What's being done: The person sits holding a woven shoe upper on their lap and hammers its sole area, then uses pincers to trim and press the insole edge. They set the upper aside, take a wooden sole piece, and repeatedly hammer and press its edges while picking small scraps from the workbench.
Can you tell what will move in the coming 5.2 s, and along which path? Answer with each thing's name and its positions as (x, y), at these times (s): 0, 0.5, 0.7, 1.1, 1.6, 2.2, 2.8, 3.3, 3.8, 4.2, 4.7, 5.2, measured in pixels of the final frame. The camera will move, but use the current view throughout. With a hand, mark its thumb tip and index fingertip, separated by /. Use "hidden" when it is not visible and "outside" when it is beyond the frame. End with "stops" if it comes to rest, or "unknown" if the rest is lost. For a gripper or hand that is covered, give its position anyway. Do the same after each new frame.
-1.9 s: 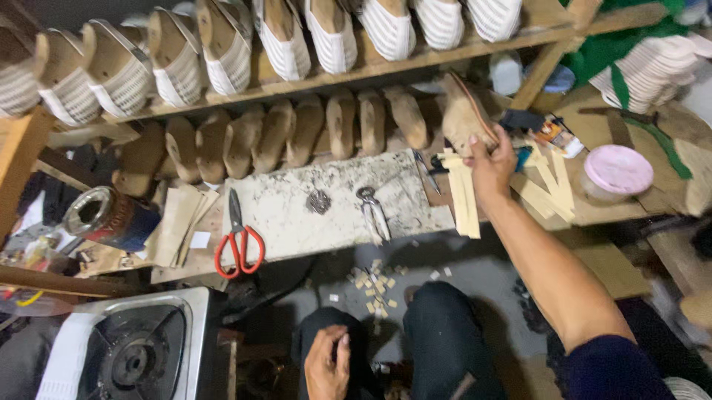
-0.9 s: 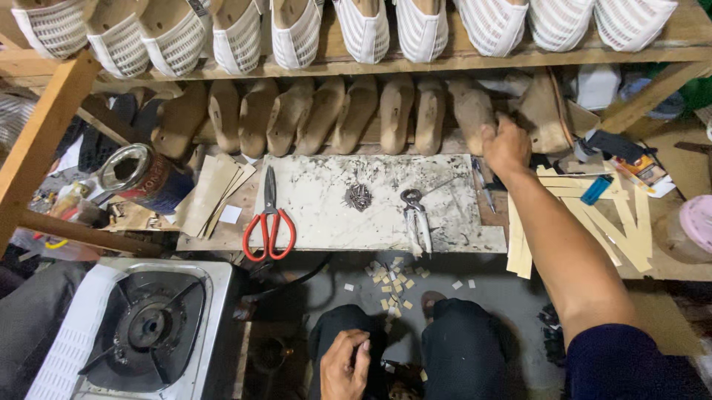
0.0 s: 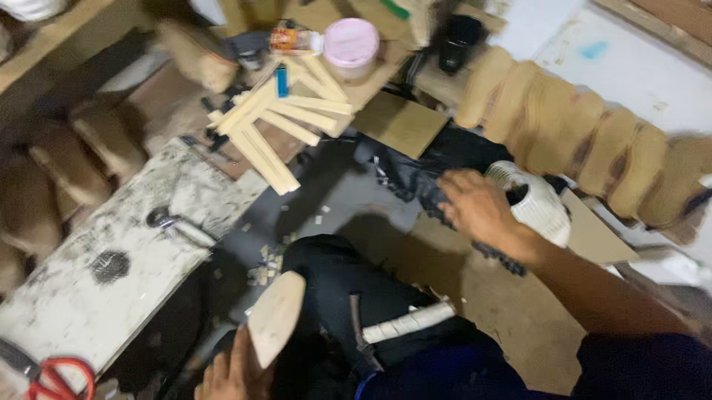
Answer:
wooden shoe last: (275, 319) (284, 319) (295, 318) (319, 307) (263, 332) (279, 304) (280, 307) (283, 329) (288, 290) (291, 280) (281, 285) (281, 282)
tan insole with orange edge: (532, 120) (558, 123) (584, 98) (352, 284) (285, 302) (241, 343) (256, 352) (269, 365) (270, 312) (262, 302) (238, 312) (239, 309)
left hand: (268, 379)/(242, 328) (282, 368)/(259, 331) (291, 365)/(267, 322) (307, 341)/(292, 300) (270, 354)/(232, 338) (251, 366)/(212, 348) (251, 371)/(242, 358) outside/(241, 387) (254, 345)/(243, 337) (250, 324)/(241, 318) (238, 330)/(231, 323) (237, 326)/(230, 320)
right hand: (447, 206)/(444, 180) (545, 166)/(546, 149) (602, 122)/(608, 103) (343, 289)/(330, 284) (296, 317)/(274, 309) (262, 348)/(242, 339) (302, 304)/(275, 267) (319, 302)/(304, 276) (304, 245)/(295, 224) (184, 225)/(174, 216) (155, 224)/(152, 224) (168, 250)/(165, 248)

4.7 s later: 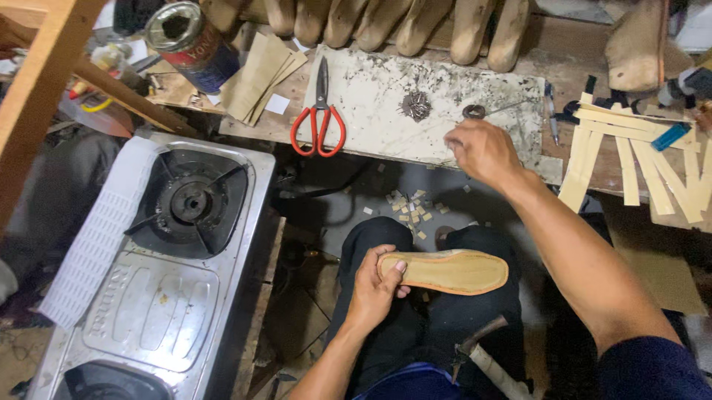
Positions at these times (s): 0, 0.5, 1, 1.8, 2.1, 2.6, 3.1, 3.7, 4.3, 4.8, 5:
wooden shoe last: (443, 272) (447, 271) (450, 275) (475, 275) (478, 276) (455, 284) (449, 280) (450, 282) (480, 317) (467, 356) (466, 355)
tan insole with orange edge: (443, 272) (447, 272) (450, 275) (475, 276) (478, 277) (455, 285) (449, 282) (450, 283) (480, 330) (467, 366) (466, 363)
hammer with white-wrapped handle: (492, 369) (492, 369) (492, 369) (492, 369) (492, 369) (504, 385) (473, 312) (465, 307) (516, 393) stops
left hand: (402, 264)/(396, 250) (406, 263)/(399, 249) (409, 268)/(402, 254) (408, 268)/(402, 254) (410, 268)/(404, 255) (410, 271)/(405, 258) (410, 270)/(404, 258) (411, 271)/(406, 258) (419, 324)/(417, 306) (463, 366)/(462, 322) (468, 351)/(467, 317)
right hand: (451, 145)/(448, 141) (445, 173)/(446, 170) (427, 263)/(428, 258) (421, 269)/(425, 265) (430, 271)/(428, 258) outside/(502, 361) (465, 332)/(464, 310) (462, 328)/(466, 302) (531, 382)/(540, 352) (478, 362)/(487, 329) (471, 358)/(478, 324)

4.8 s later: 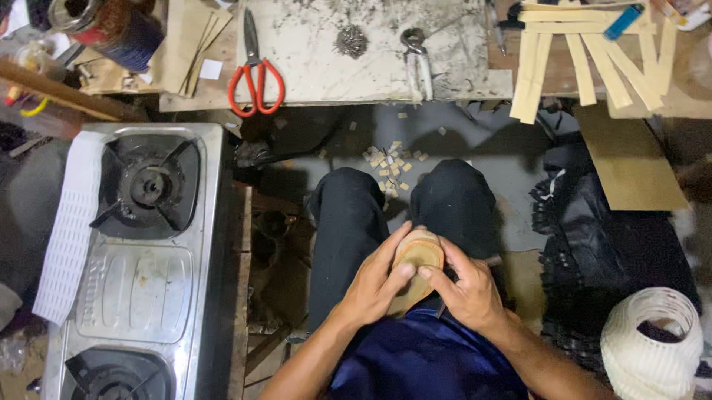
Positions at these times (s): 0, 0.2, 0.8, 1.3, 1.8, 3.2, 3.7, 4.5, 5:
wooden shoe last: (416, 261) (415, 260) (374, 247) (372, 232) (373, 230) (418, 254) (418, 256) (420, 250) (419, 248)
tan insole with orange edge: (416, 270) (415, 268) (371, 247) (370, 232) (371, 231) (418, 254) (421, 257) (421, 250) (420, 248)
hammer with white-wrapped handle: (467, 287) (467, 287) (467, 287) (467, 287) (467, 287) (467, 287) (500, 293) (497, 286) (468, 294)
left hand: (408, 268)/(407, 230) (411, 253)/(410, 224) (352, 213)/(361, 202) (349, 196)/(360, 185) (353, 193)/(363, 183) (427, 230)/(431, 224) (431, 234)/(433, 228) (438, 238)/(427, 206) (435, 232)/(424, 204)
right hand: (429, 266)/(436, 234) (421, 263)/(428, 232) (400, 173)/(404, 158) (340, 35)/(337, 32) (364, 63)/(365, 55) (441, 236)/(447, 230) (483, 297)/(493, 266) (468, 279)/(473, 256) (467, 310)/(471, 276)

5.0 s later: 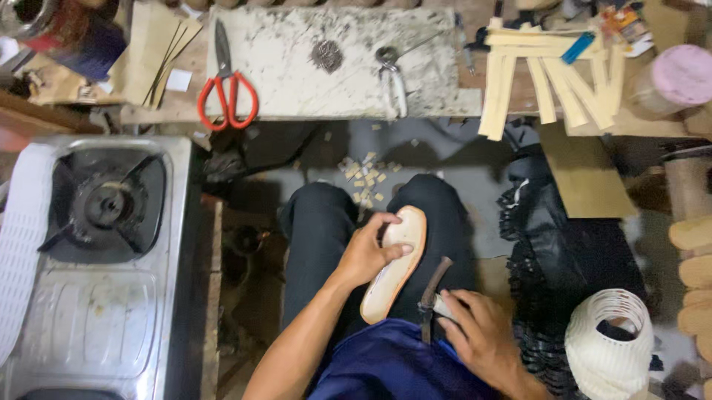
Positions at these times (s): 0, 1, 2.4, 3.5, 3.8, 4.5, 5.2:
wooden shoe last: (394, 264) outside outside stops
wooden shoe last: outside outside (384, 43) (366, 246) (380, 248) (368, 237) (368, 221)
tan insole with orange edge: (395, 264) outside outside stops
tan insole with orange edge: hidden hidden hidden outside outside (444, 232) (377, 221)
left hand: (410, 248)/(398, 220) (335, 195)/(334, 190) (341, 204)/(328, 177) (337, 269)/(346, 222) (346, 268)/(357, 225) (341, 263)/(328, 221) (334, 245)/(319, 205)
right hand: (442, 324)/(445, 291) outside (411, 95)/(408, 81) (647, 273)/(674, 257) outside (420, 248)/(411, 234) (355, 238)/(348, 222)

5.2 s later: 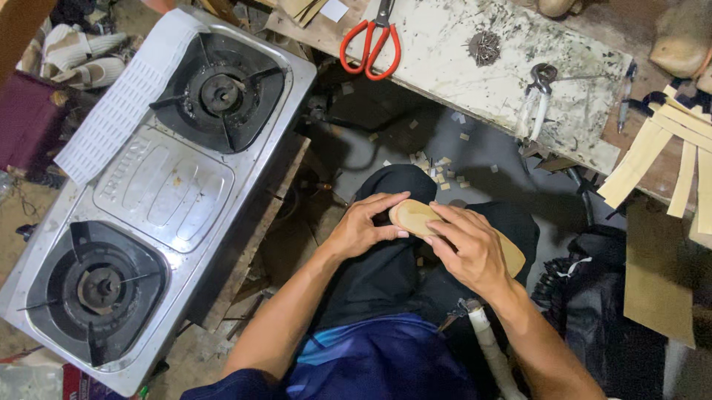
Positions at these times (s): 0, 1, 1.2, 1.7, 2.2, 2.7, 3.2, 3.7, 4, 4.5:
wooden shoe last: (445, 231) (439, 261) (432, 264) (431, 258) (444, 239) (452, 231) (456, 226) (449, 230) (439, 226) (434, 224)
tan insole with orange edge: (458, 236) (432, 273) (424, 275) (423, 268) (443, 241) (451, 232) (455, 228) (449, 231) (439, 227) (434, 225)
left hand: (405, 237)/(408, 194) (376, 249)/(379, 229) (367, 251)/(372, 230) (373, 246)/(376, 226) (403, 222)/(401, 208) (410, 211)/(408, 197) (415, 205)/(413, 192) (418, 209)/(414, 196) stops
right hand: (430, 241)/(431, 223) (486, 300)/(502, 269) (475, 303)/(491, 276) (476, 293)/(487, 272) (478, 169)/(485, 156) (469, 63)/(470, 48) (476, 54)/(475, 54) (430, 176)/(434, 174) (437, 212)/(441, 211) (436, 209)/(440, 207)

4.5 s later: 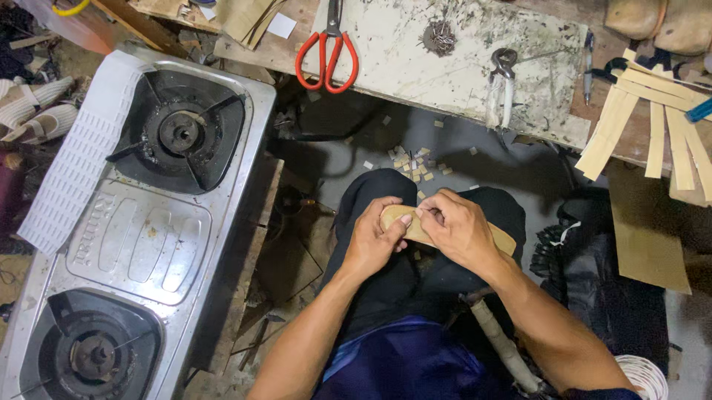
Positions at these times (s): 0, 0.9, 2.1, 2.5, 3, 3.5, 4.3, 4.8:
wooden shoe last: (423, 227) (434, 229) (444, 236) (452, 236) (466, 262) (455, 299) (407, 269) (409, 261)
tan insole with orange edge: (423, 228) (434, 230) (444, 238) (451, 238) (463, 270) (451, 307) (404, 268) (407, 261)
hammer with white-wrapped handle: (495, 336) (495, 336) (474, 265) (487, 277) (518, 357) stops
left hand: (408, 218)/(402, 204) (407, 220)/(402, 205) (411, 224)/(406, 210) (410, 224)/(406, 208) (408, 258)/(406, 240) (435, 307)/(440, 272) (400, 231)/(407, 220) (401, 220)/(407, 206)
right hand: (422, 212)/(426, 209) (443, 236)/(447, 218) (460, 269)/(459, 243) (464, 287)/(470, 261) (507, 327)/(517, 298) (472, 299)/(480, 271) (475, 177)/(482, 160) (456, 49)/(459, 34)

